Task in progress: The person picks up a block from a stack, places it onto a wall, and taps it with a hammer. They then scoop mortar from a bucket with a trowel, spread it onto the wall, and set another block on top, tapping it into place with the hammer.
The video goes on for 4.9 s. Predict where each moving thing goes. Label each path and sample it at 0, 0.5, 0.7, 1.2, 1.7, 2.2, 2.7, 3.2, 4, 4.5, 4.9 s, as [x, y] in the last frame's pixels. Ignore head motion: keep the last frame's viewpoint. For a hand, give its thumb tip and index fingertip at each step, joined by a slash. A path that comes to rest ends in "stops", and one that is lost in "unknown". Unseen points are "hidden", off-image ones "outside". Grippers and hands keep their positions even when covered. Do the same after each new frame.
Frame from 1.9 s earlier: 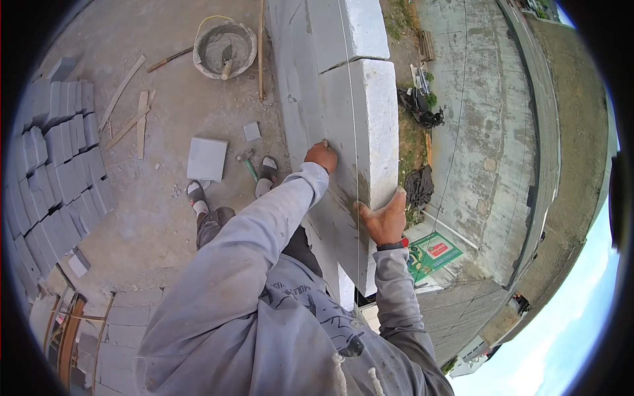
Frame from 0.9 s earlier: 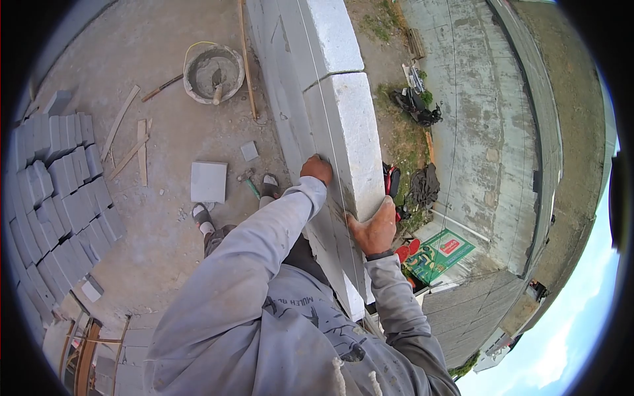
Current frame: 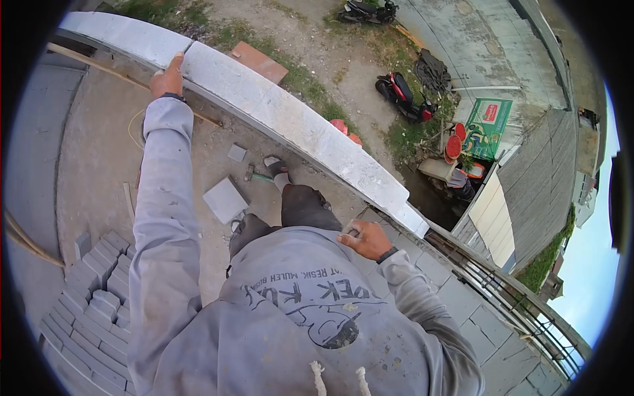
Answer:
left hand: [177, 54]/[165, 74] [179, 54]/[172, 66] [177, 55]/[170, 67] [178, 53]/[171, 65] [179, 55]/[174, 69] [180, 56]/[175, 68] [178, 57]/[173, 69] [181, 54]/[175, 72] [201, 75]/[190, 55] stops
right hand: [343, 240]/[347, 230] [363, 189]/[368, 177] [383, 182]/[376, 169] [389, 188]/[372, 175] [383, 184]/[371, 174] [368, 184]/[366, 174] [362, 184]/[365, 174] [355, 196]/[374, 185] [333, 175]/[344, 163] [327, 175]/[340, 162] [331, 176]/[345, 165]

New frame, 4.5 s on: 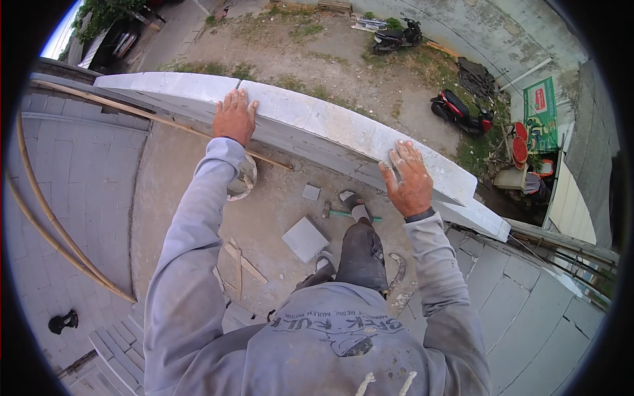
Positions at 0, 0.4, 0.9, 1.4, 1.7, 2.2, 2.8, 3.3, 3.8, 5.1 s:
white concrete block with mortar smear: [355, 134] [357, 141] [321, 119] [321, 119] [321, 119] [321, 119] hidden hidden hidden hidden
left hand: [254, 104]/[241, 91] [257, 104]/[245, 91] [252, 104]/[241, 90] [244, 110]/[230, 98] [209, 239]/[202, 239] [344, 365]/[351, 366] [331, 389]/[340, 384] [324, 393]/[328, 388] outside outside
right hand: [385, 168]/[394, 153] [388, 167]/[400, 156] [368, 50]/[342, 96] [277, 103]/[289, 133] [248, 223]/[272, 217] [297, 234]/[306, 222] [226, 335]/[224, 329] [234, 363]/[236, 359] outside outside

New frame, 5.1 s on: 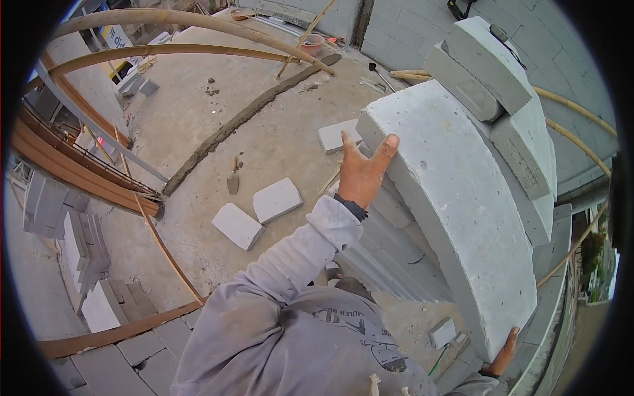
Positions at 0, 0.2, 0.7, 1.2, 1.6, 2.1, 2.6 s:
long pitted light-grey concrete block: [456, 203] [456, 209] [450, 223] [432, 212] [431, 218] [434, 202] [395, 150]
left hand: [395, 140]/[349, 141] [428, 226]/[388, 214] [441, 237]/[427, 233] [409, 245]/[397, 248] [401, 237]/[392, 237] [389, 234]/[388, 229] [256, 199]/[300, 185]
right hand: [519, 329]/[511, 324] [521, 330]/[513, 325] [504, 356]/[497, 349] [457, 360]/[463, 347] [499, 307]/[524, 286] [466, 266]/[481, 241] [407, 253]/[446, 212]

